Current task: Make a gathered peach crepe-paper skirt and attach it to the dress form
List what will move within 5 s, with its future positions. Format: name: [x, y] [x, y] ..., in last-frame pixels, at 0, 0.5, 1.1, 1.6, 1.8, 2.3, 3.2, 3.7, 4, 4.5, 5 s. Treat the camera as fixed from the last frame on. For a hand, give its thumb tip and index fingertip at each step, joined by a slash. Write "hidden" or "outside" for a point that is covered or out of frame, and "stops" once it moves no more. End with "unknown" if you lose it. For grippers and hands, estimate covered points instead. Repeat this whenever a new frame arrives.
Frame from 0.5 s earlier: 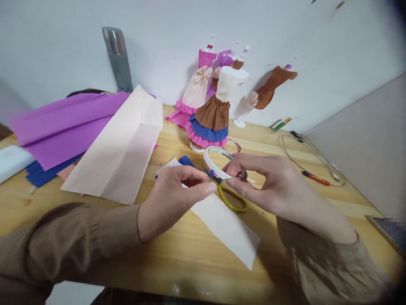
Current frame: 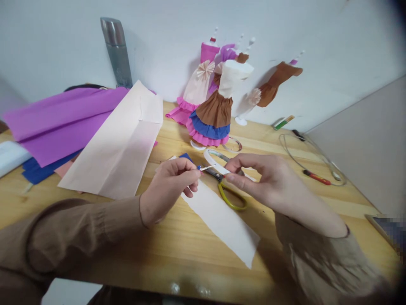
white double-sided tape roll: [220, 162] [221, 165] [214, 170] [203, 176] [195, 178] [204, 189] [209, 180] [201, 175] [202, 175] [227, 167] [228, 165]
left hand: [203, 173]/[197, 185] [197, 174]/[194, 187] [189, 183]/[188, 188] [185, 165]/[178, 175] [199, 167]/[191, 177] [199, 179]/[184, 189] [202, 156]/[205, 172] [192, 168]/[201, 163] [191, 166]/[199, 161] [196, 167]/[200, 166] [201, 170]/[202, 163]
right hand: [226, 174]/[231, 182] [225, 173]/[231, 181] [214, 188]/[216, 198] [209, 185]/[212, 192] [203, 185]/[203, 189] [207, 182]/[201, 181] [253, 154]/[256, 159] [218, 183]/[215, 188] [220, 181]/[218, 188] [251, 169]/[243, 177] [252, 168]/[246, 173]

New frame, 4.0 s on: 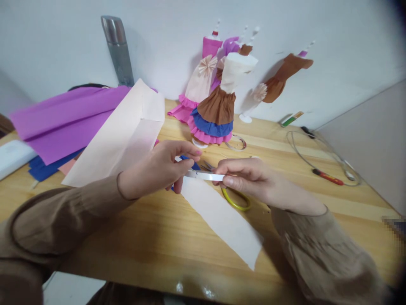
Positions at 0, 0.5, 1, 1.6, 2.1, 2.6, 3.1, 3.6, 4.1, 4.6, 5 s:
white double-sided tape roll: [202, 174] [228, 165] [229, 163] [228, 162] [223, 159] [226, 158] [219, 156] [219, 157] [217, 157] [207, 152] [208, 155]
left hand: [191, 164]/[199, 159] [196, 165]/[200, 164] [201, 168]/[202, 161] [199, 165]/[202, 167] [194, 163]/[191, 168] [206, 165]/[199, 169] [201, 158]/[199, 145] [202, 154]/[201, 148] [198, 152]/[195, 150] [198, 169]/[196, 169] [196, 171]/[196, 174]
right hand: [220, 179]/[219, 187] [254, 167]/[245, 176] [255, 166]/[248, 171] [250, 166]/[246, 170] [248, 163]/[241, 168] [251, 165]/[244, 167] [242, 165]/[233, 169] [240, 165]/[231, 169] [239, 167]/[229, 171] [237, 154]/[235, 145] [227, 164]/[224, 171]

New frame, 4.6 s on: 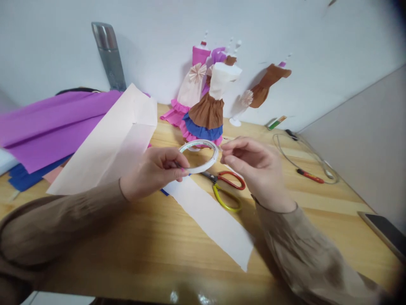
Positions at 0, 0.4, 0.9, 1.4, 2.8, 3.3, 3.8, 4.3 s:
white double-sided tape roll: [198, 157] [199, 160] [202, 165] [205, 164] [199, 163] [202, 165] [189, 123] [192, 129]
short piece of white tape: hidden hidden hidden hidden hidden hidden [212, 153] [211, 143]
left hand: [190, 173]/[187, 174] [188, 175]/[187, 178] [198, 179]/[189, 174] [194, 180]/[189, 176] [183, 179]/[186, 187] [186, 177]/[193, 180] [170, 140]/[175, 143] [177, 143]/[180, 145]
right hand: [226, 158]/[224, 150] [216, 168]/[214, 174] [218, 165]/[215, 161] [249, 145]/[248, 172] [225, 170]/[220, 176] [233, 170]/[239, 180] [234, 169]/[226, 169] [237, 190]/[222, 174]

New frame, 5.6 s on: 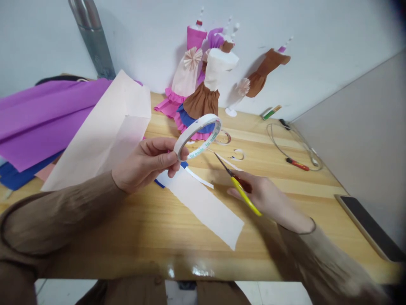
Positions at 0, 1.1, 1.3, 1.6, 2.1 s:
white double-sided tape roll: [198, 138] [196, 141] [196, 137] [199, 142] [198, 146]
curled white tape backing scrap: [239, 154] [239, 154] [239, 154] [239, 154] [227, 151]
short piece of white tape: [200, 178] [194, 169] [224, 148] [234, 156] hidden
right hand: [227, 189]/[225, 176] [204, 175]/[206, 181] [237, 157]/[237, 160] [238, 161]/[235, 160] [232, 157]/[233, 162]

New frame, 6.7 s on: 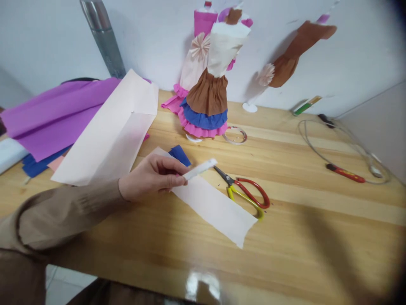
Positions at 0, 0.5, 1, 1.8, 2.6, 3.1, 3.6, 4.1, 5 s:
peach crepe-paper strip: [207, 199] [207, 199] [207, 199] [190, 191] [209, 208] [205, 204] [204, 203] stops
white double-sided tape roll: [199, 169] [174, 193] [118, 178] [100, 109] [163, 143] [175, 144] stops
left hand: [188, 183]/[191, 180] [170, 213]/[174, 204] [104, 188]/[117, 191] [88, 120]/[102, 134] [157, 150]/[155, 161] [170, 156]/[170, 162] [170, 157]/[170, 162] [174, 159]/[174, 164] [168, 162]/[170, 167]

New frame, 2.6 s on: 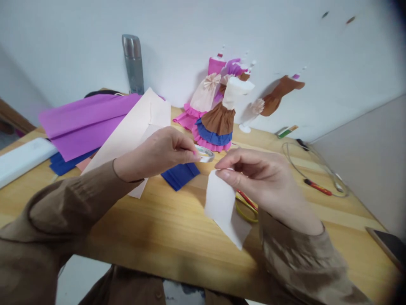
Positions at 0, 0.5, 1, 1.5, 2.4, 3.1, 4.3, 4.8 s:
peach crepe-paper strip: [225, 208] [219, 205] [218, 204] [217, 204] [216, 204] [214, 205] [213, 190] [211, 193]
white double-sided tape roll: [200, 153] [205, 154] [204, 154] [204, 155] [202, 154] [202, 155] [190, 145] [193, 147]
left hand: [196, 158]/[192, 166] [202, 163]/[198, 168] [201, 164]/[198, 168] [203, 166]/[200, 170] [199, 168]/[197, 172] [193, 167]/[191, 174] [187, 155]/[187, 161] [191, 158]/[191, 163]
right hand: [219, 170]/[220, 173] [213, 170]/[219, 175] [213, 169]/[216, 174] [210, 169]/[216, 176] [207, 170]/[212, 175] [205, 171]/[208, 177] [206, 165]/[214, 166] [205, 166]/[209, 173]

